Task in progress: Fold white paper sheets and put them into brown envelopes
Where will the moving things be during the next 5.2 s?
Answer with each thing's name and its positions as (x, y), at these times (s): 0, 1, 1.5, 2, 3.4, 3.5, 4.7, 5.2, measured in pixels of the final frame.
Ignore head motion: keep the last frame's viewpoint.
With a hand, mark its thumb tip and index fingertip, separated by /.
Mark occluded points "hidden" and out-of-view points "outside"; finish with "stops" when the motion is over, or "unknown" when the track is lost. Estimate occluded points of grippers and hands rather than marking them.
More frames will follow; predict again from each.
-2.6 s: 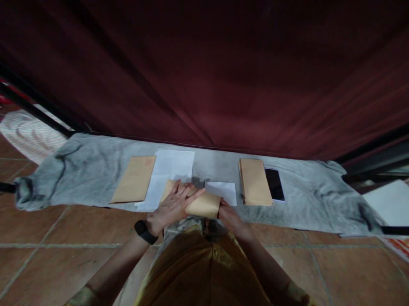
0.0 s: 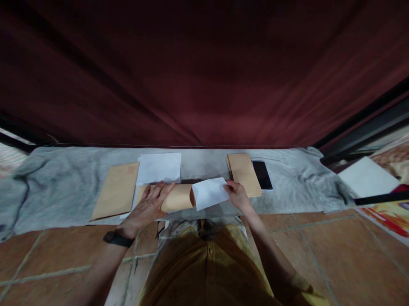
brown envelope: (166, 198) (173, 202) (175, 201) (175, 201) (180, 196) (180, 196) (184, 196) (183, 199)
left hand: (165, 209)/(173, 185) (167, 216)/(180, 187) (170, 217)/(181, 188) (169, 217)/(183, 189) (177, 209)/(185, 184) (178, 209)/(185, 184) (181, 209)/(188, 185) (181, 209)/(188, 186)
right hand: (224, 186)/(221, 188) (227, 183)/(225, 184) (229, 186)/(226, 184) (227, 187)/(225, 186) (217, 197)/(214, 203) (213, 198)/(210, 204) (208, 201)/(208, 202) unknown

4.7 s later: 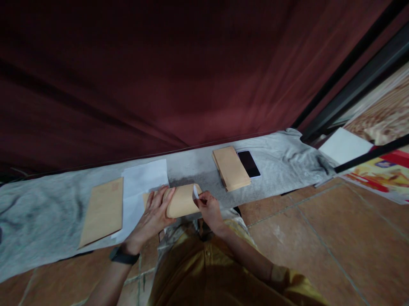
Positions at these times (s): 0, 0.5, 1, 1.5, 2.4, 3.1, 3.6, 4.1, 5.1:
brown envelope: (173, 201) (172, 204) (183, 179) (198, 174) (197, 178) (197, 179) (197, 180) (194, 175) (191, 180)
left hand: (173, 215)/(174, 189) (172, 215)/(174, 190) (188, 209)/(181, 198) (195, 202)/(191, 194) (189, 203)/(185, 194) (201, 212)/(198, 200) (199, 210)/(196, 200) (187, 193)/(186, 187) (193, 203)/(187, 188)

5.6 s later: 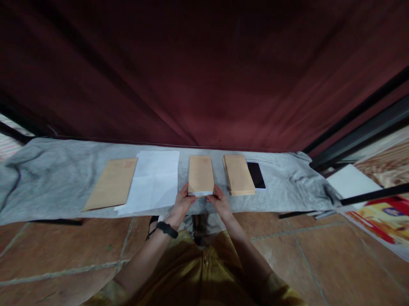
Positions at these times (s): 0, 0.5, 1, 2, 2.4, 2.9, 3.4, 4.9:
left hand: (197, 198)/(195, 184) (197, 199)/(198, 190) (196, 200)/(197, 192) (198, 195)/(194, 192) (197, 197)/(196, 194) (195, 198)/(194, 194) (193, 199)/(197, 193) (200, 213)/(199, 196)
right hand: (208, 196)/(209, 186) (208, 195)/(209, 188) (208, 195)/(210, 187) (211, 192)/(211, 191) (210, 200)/(207, 195) (209, 198)/(206, 199) (211, 198)/(208, 198) (209, 210)/(210, 196)

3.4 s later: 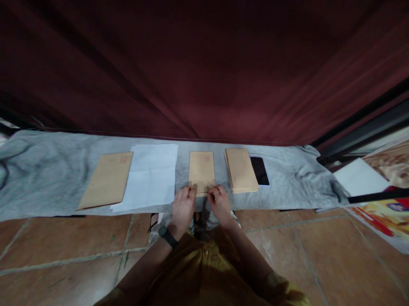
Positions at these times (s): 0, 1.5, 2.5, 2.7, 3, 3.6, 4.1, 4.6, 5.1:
left hand: (193, 197)/(197, 190) (200, 211)/(198, 194) (195, 210)/(196, 195) (197, 210)/(195, 195) (198, 210)/(203, 195) (198, 210)/(205, 195) (196, 211)/(202, 195) (194, 211)/(198, 194) (198, 213)/(198, 194)
right hand: (211, 195)/(208, 195) (209, 208)/(211, 194) (205, 207)/(206, 194) (208, 207)/(209, 194) (208, 206)/(210, 194) (211, 206)/(213, 194) (200, 209)/(202, 195) (205, 208)/(207, 195) (214, 196)/(215, 190)

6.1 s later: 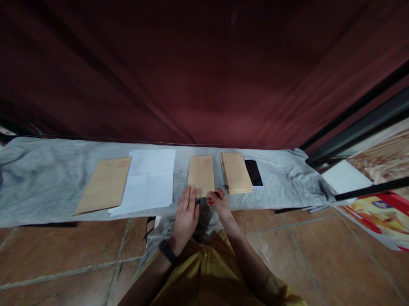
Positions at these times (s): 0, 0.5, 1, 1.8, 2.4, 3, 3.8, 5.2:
left hand: (197, 206)/(198, 191) (199, 195)/(203, 190) (196, 192)/(191, 197) (193, 196)/(190, 195) stops
right hand: (210, 191)/(211, 192) (206, 187)/(206, 185) (202, 193)/(201, 197) (194, 204)/(192, 190) (203, 200)/(207, 187) (200, 186)/(200, 174) (193, 198)/(191, 186) (209, 195)/(210, 194)

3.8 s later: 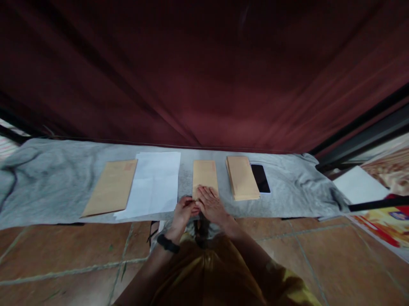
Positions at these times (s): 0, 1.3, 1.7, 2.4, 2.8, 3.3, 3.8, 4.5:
right hand: (198, 204)/(196, 191) (214, 202)/(215, 201) (213, 210)/(210, 205) (210, 216)/(206, 202) (211, 216)/(209, 201) (216, 213)/(216, 200) (215, 212)/(216, 200) (212, 213)/(214, 200)

